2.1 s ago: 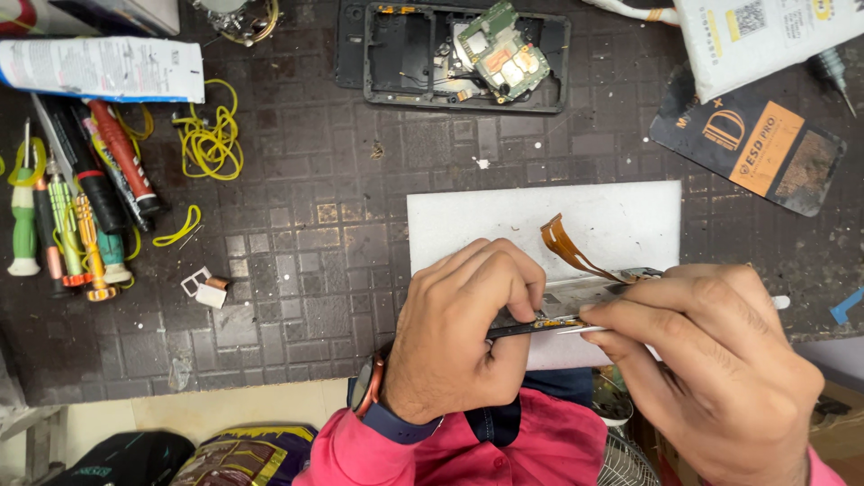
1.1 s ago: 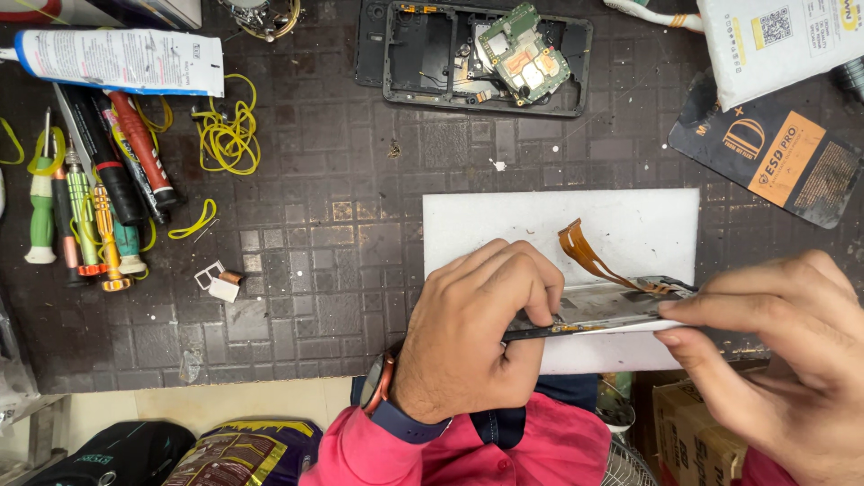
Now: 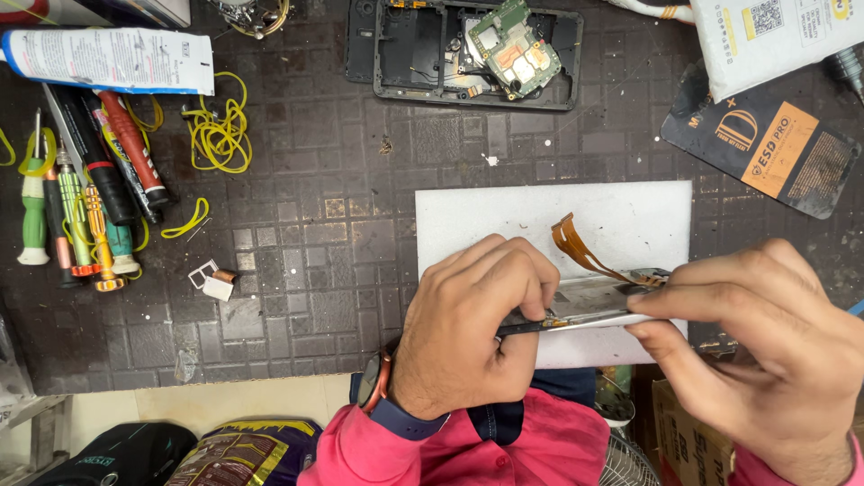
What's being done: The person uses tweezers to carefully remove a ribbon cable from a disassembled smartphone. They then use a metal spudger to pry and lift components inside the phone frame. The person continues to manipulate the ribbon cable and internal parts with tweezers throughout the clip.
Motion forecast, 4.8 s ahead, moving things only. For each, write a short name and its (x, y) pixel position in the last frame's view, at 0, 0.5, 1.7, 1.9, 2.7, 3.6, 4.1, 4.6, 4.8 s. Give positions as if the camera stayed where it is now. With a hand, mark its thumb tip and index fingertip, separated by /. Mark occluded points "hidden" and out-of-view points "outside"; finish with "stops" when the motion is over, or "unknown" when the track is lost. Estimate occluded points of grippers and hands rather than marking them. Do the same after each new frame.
metal tweezers: (621, 319) (630, 314) (632, 306) (631, 303) (666, 278) (670, 336) (663, 332) (648, 296) (645, 299)
tiny gold flex cable strip: (558, 323) (560, 320) (573, 312) (575, 308) (629, 282) hidden hidden hidden hidden
left hand: (515, 317)/(518, 306) (510, 318)/(515, 305) (512, 316)/(513, 305) (512, 316)/(514, 301) (509, 318)/(512, 306) (539, 357)/(517, 364) (548, 349)/(526, 357) (534, 331)/(550, 300) (527, 340)/(547, 305)
right hand: (644, 319)/(656, 296) (648, 320)/(653, 289) (634, 290)/(654, 276) (637, 294)/(653, 281) (683, 268)/(665, 280) (685, 323)/(677, 323) (674, 321)/(670, 319) (661, 290)/(671, 296) (651, 288)/(667, 294)

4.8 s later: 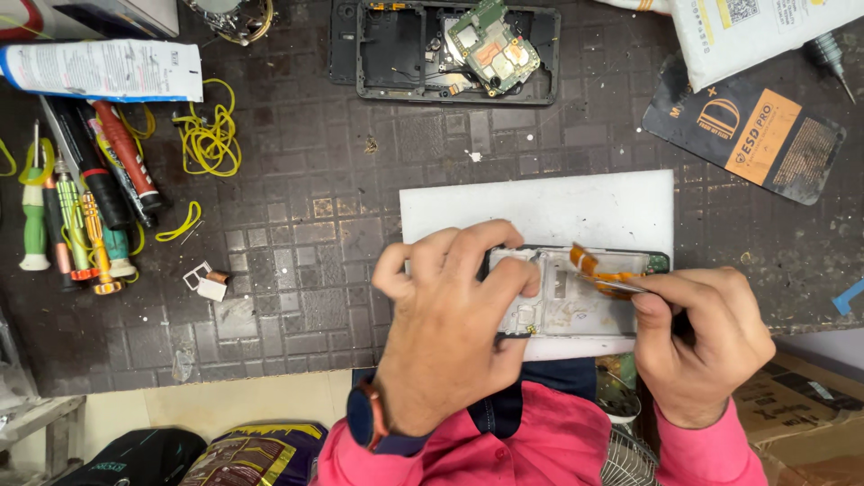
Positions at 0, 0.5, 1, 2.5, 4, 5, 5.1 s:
metal tweezers: (629, 288) (618, 281) (619, 282) (611, 296) (606, 299) stops
white foam pad: (539, 267) (526, 284) stops
left hand: (512, 332)/(528, 295) (531, 365)/(525, 328) (521, 364)/(517, 359) (566, 315)/(561, 307) (447, 46)/(399, 45) (377, 17)/outside (371, 23)/outside
right hand: (634, 277)/(651, 282) (635, 277)/(644, 281) (634, 280)/(646, 286) (619, 290)/(637, 286) stops

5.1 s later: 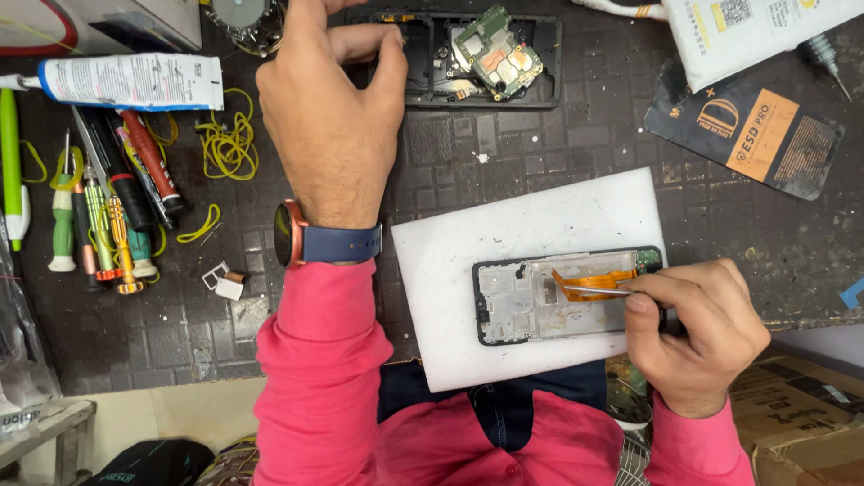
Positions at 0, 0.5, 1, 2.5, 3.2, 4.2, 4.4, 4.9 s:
phone display frame with orange ribbon cable: (568, 296) (568, 296) (568, 296) (574, 286) (561, 281) (552, 300) stops
metal tweezers: (614, 292) (615, 293) (655, 288) (780, 324) (810, 302) (668, 271) (667, 274) (661, 294)
white foam pad: (536, 278) (536, 278) (536, 278) (530, 271) (522, 267) (517, 280) stops
left hand: (390, 31)/outside (393, 33)/outside (554, 146)/(540, 125) (608, 266)/(610, 253) (605, 330)/(581, 266) (628, 258)/(588, 216) (622, 233)/(589, 211) (602, 221)/(578, 226)
right hand: (632, 283)/(642, 287) (632, 280)/(642, 284) (668, 284)/(675, 282) (791, 330)/(732, 319) (812, 323)/(751, 305) (647, 305)/(651, 244) (640, 300)/(649, 242) (631, 308)/(647, 244)

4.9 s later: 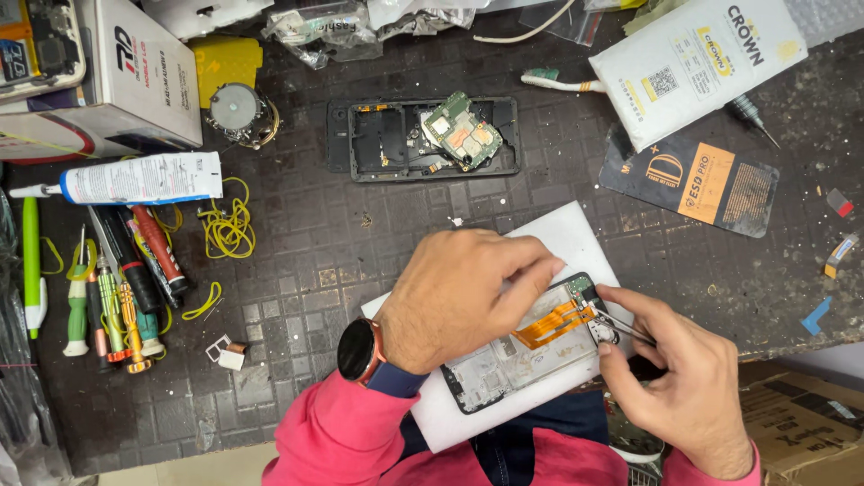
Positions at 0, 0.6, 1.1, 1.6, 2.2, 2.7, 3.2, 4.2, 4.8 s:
metal tweezers: (629, 331) (732, 283) (748, 308) (751, 309) (753, 282) (766, 301) (752, 317) (732, 404) (729, 418)
left hand: (555, 272)/(539, 276) (568, 281)/(550, 277) (558, 280)/(548, 273) (508, 424)/(497, 379) (483, 394)/(475, 306) (503, 414)/(469, 280) (501, 416)/(484, 299) (509, 411)/(488, 306) (508, 409)/(490, 309)
right hand: (605, 345)/(609, 285) (737, 305)/(709, 307) (750, 306)/(743, 313) (778, 332)/(750, 321) (715, 306)/(731, 296) (707, 305)/(725, 301) (689, 311)/(710, 315) (661, 375)/(701, 379) (648, 373)/(697, 378)

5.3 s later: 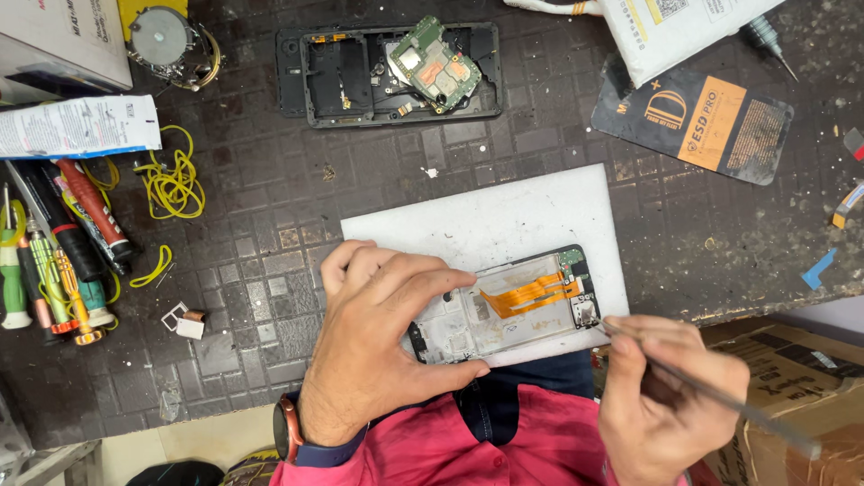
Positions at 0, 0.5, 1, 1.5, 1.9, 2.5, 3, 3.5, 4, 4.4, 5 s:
metal tweezers: (709, 389) (661, 412) (713, 352) (622, 409) (695, 392) (706, 377) (706, 367) (669, 405) (618, 410) (681, 400) (628, 393)
right hand: (628, 336)/(672, 342) (607, 352)/(653, 368) (612, 329)/(641, 334) (589, 347)/(628, 372) (605, 345)/(628, 327) (619, 338)/(655, 338) (610, 337)/(635, 335) (601, 352)/(644, 360) (583, 358)/(618, 376) (598, 335)/(637, 352) (581, 337)/(625, 359)

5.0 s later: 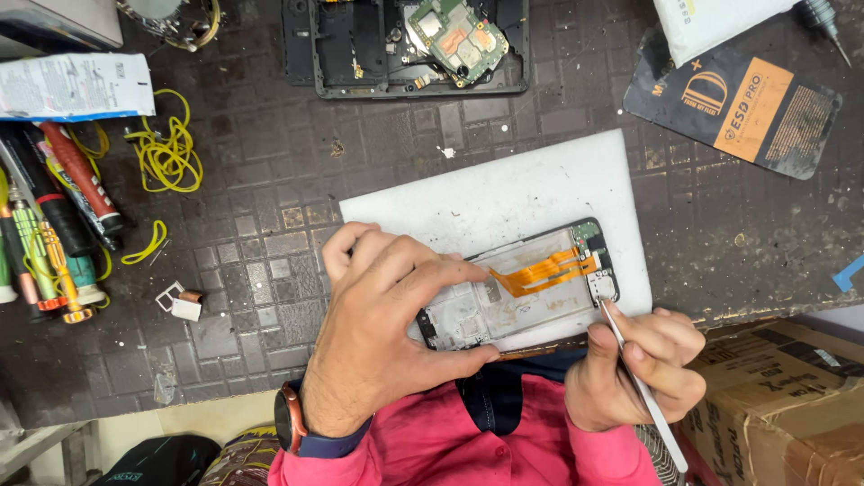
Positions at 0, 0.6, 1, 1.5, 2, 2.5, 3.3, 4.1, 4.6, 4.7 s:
metal tweezers: (644, 387) (696, 322) (628, 276) (610, 245) (647, 250) (619, 266) (627, 264) (742, 238) (785, 275) (786, 285)
left hand: (490, 353)/(476, 274) (489, 355)/(476, 270) (485, 362)/(475, 278) (488, 363)/(474, 281) (487, 361)/(477, 276) (486, 363)/(473, 263) (495, 381)/(471, 245) (482, 359)/(470, 241) (491, 376)/(468, 249) (480, 382)/(457, 265)
right hand: (597, 327)/(642, 352) (665, 296)/(652, 301) (618, 281)/(618, 255) (602, 267)/(622, 256) (626, 269)/(628, 266) (580, 288)/(624, 263) (582, 312)/(641, 230) (720, 292)/(703, 263) (724, 286)/(741, 285) (723, 289)/(738, 288)

